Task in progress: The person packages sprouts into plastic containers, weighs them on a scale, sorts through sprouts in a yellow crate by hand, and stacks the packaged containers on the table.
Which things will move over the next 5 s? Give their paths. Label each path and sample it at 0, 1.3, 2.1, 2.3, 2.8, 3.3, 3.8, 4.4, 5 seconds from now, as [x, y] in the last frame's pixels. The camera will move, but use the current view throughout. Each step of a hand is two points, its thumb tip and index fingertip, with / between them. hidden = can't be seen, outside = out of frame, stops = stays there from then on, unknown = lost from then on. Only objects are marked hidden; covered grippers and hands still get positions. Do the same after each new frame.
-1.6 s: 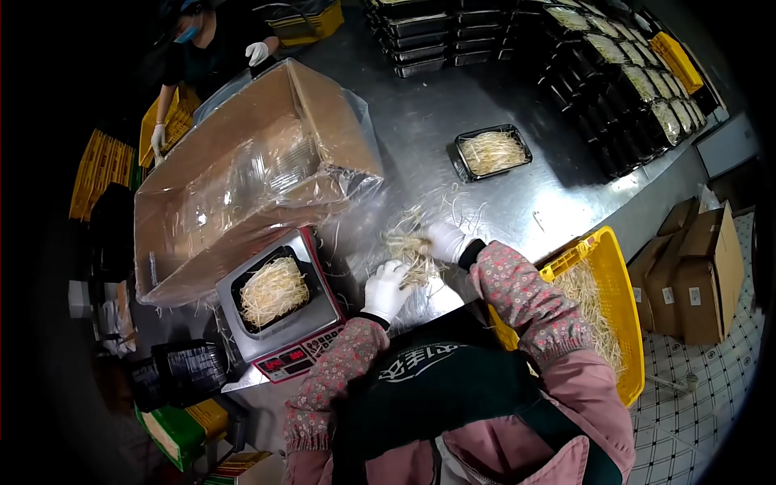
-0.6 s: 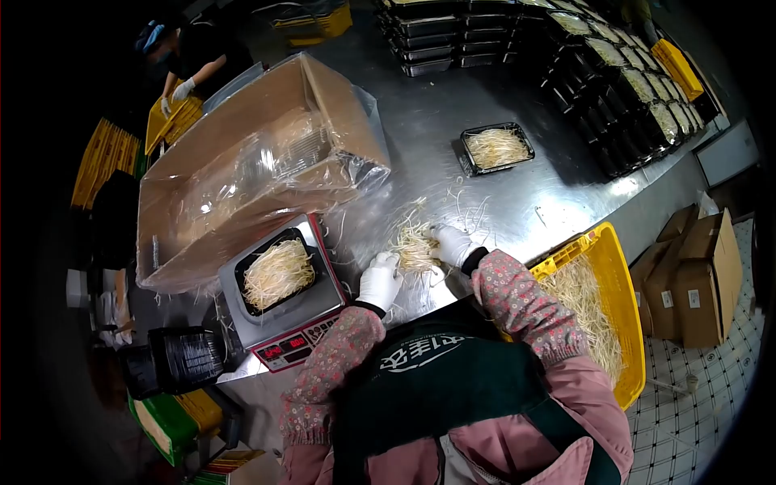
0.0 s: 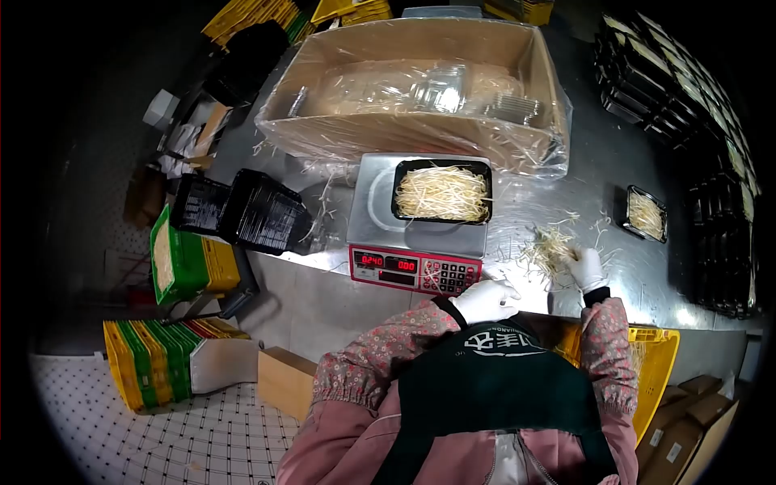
clear plastic lid: hidden hidden hidden hidden hidden hidden hidden [464, 140] [441, 166]
bunch of loose sprouts: [549, 252] [537, 245] stops
left hand: [513, 312]/[517, 299] [458, 208]/[457, 177] [400, 186]/[396, 155] [454, 205]/[459, 174] [465, 216]/[460, 172] [464, 213]/[457, 176] [387, 183]/[377, 160] [346, 143]/[351, 125] [371, 184]/[343, 139]
right hand: [563, 258]/[568, 250] [543, 240]/[549, 232] [504, 187]/[505, 145] [479, 211]/[489, 192] [531, 195]/[535, 186] [445, 189]/[455, 160] [524, 94]/[525, 95] [508, 165]/[495, 149] [515, 175]/[511, 138]

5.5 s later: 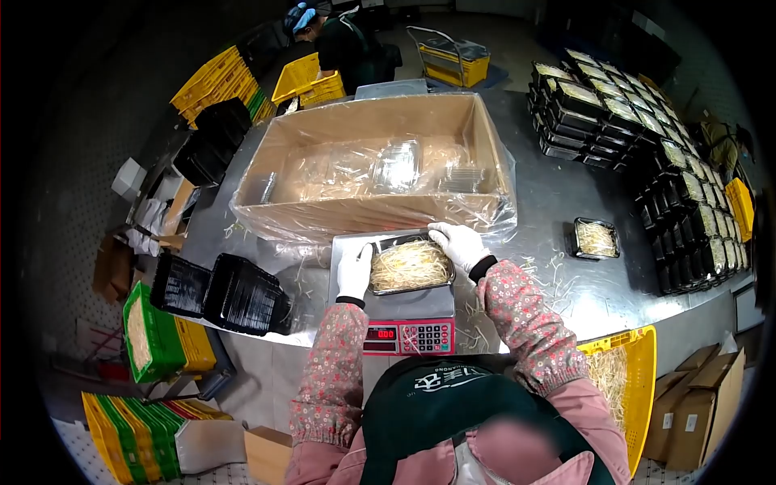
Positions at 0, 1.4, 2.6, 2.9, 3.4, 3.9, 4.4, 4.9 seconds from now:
black plastic tray full of sprouts: [410, 263] [595, 223] [608, 230] stops
clear plastic lid: [410, 261] [595, 221] [608, 230] stops
black plastic tray: hidden hidden hidden hidden hidden [260, 292] [243, 294] [324, 232]
left hand: [368, 248]/[362, 241] [482, 281]/[483, 274] [524, 290]/[524, 273] [515, 287]/[516, 271] [336, 281]/[333, 268] [252, 312]/[226, 305] [233, 304]/[229, 303] [336, 266]/[334, 255]
right hand: [434, 236]/[435, 228] [611, 232]/[612, 243] [600, 212]/[615, 200] [591, 220]/[605, 205] [556, 263]/[572, 250] [496, 251]/[506, 231] [447, 286]/[447, 270] [386, 362]/[382, 355]

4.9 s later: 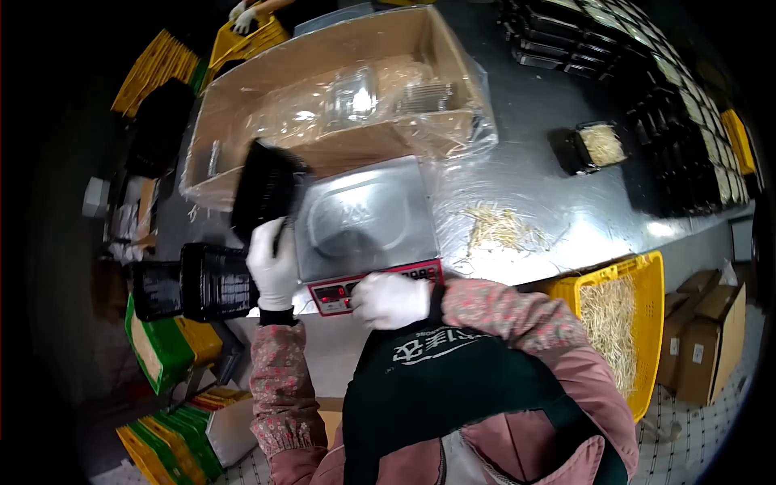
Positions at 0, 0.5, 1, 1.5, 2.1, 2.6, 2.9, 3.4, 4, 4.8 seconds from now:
black plastic tray: [267, 194] [371, 200] [371, 200] [371, 200] [371, 199] [486, 211] [423, 189] [427, 196] [454, 207] [445, 203]
bunch of loose sprouts: [497, 227] [497, 227] [494, 226] [513, 228] [509, 221] [501, 211] [427, 197] [431, 202] [453, 210] [447, 209]
left hand: [286, 231]/[280, 220] [462, 288]/[489, 237] [475, 226]/[472, 225] [499, 251]/[500, 230] [335, 217]/[327, 211] [440, 210]/[443, 186] [374, 206]/[372, 185] [377, 214]/[373, 192] [408, 214]/[404, 196] [399, 210]/[398, 192]
right hand: [369, 325]/[364, 317] [485, 273]/[506, 225] [509, 237]/[510, 230] [520, 234]/[534, 206] [521, 226]/[525, 224] [527, 216]/[527, 179] [551, 246]/[562, 242] [527, 204]/[525, 197] [506, 195]/[504, 181] [531, 175]/[532, 164]

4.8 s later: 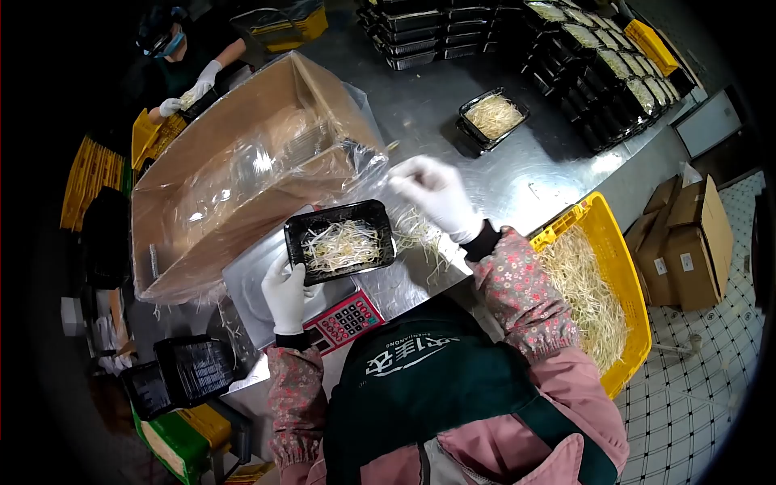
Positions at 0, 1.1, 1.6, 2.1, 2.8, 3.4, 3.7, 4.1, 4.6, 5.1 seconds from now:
black plastic tray: [339, 241] [328, 240] [284, 271] [284, 273] [284, 273] [284, 273] [284, 273] hidden hidden hidden
bunch of loose sprouts: [342, 246] [335, 245] [293, 275] [293, 275] [293, 275] [293, 275] hidden hidden hidden hidden
yellow crate of sprouts: [582, 293] [582, 293] [582, 293] [582, 293] [582, 293] [582, 293] [582, 311] stops
left hand: [299, 264]/[294, 248] [292, 269]/[288, 254] [255, 302]/[243, 295] [220, 332]/[214, 321] [243, 309]/[246, 291] [523, 285]/[529, 272] [576, 309]/[581, 283] [573, 361]/[598, 331] [574, 352]/[589, 334] [591, 338]/[596, 318]
right hand: [391, 190]/[390, 178] [416, 210]/[425, 180] [376, 257]/[375, 216] [368, 270]/[373, 213] [435, 271]/[444, 274] [722, 300]/[711, 305] [642, 281]/[650, 276] [582, 361]/[610, 332] [582, 349]/[593, 339] [625, 327]/[632, 328]

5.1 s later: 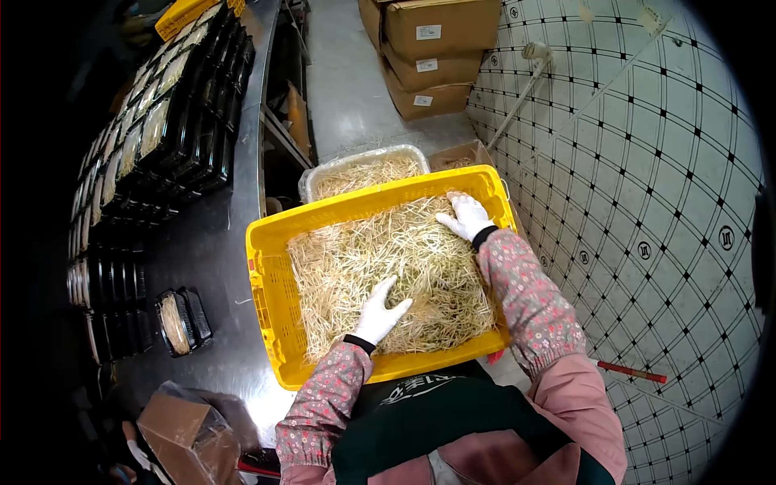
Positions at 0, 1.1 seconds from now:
left hand: [409, 304]/[394, 277] [421, 259]/[399, 216]
right hand: [435, 215]/[449, 193] [426, 243]/[447, 220]

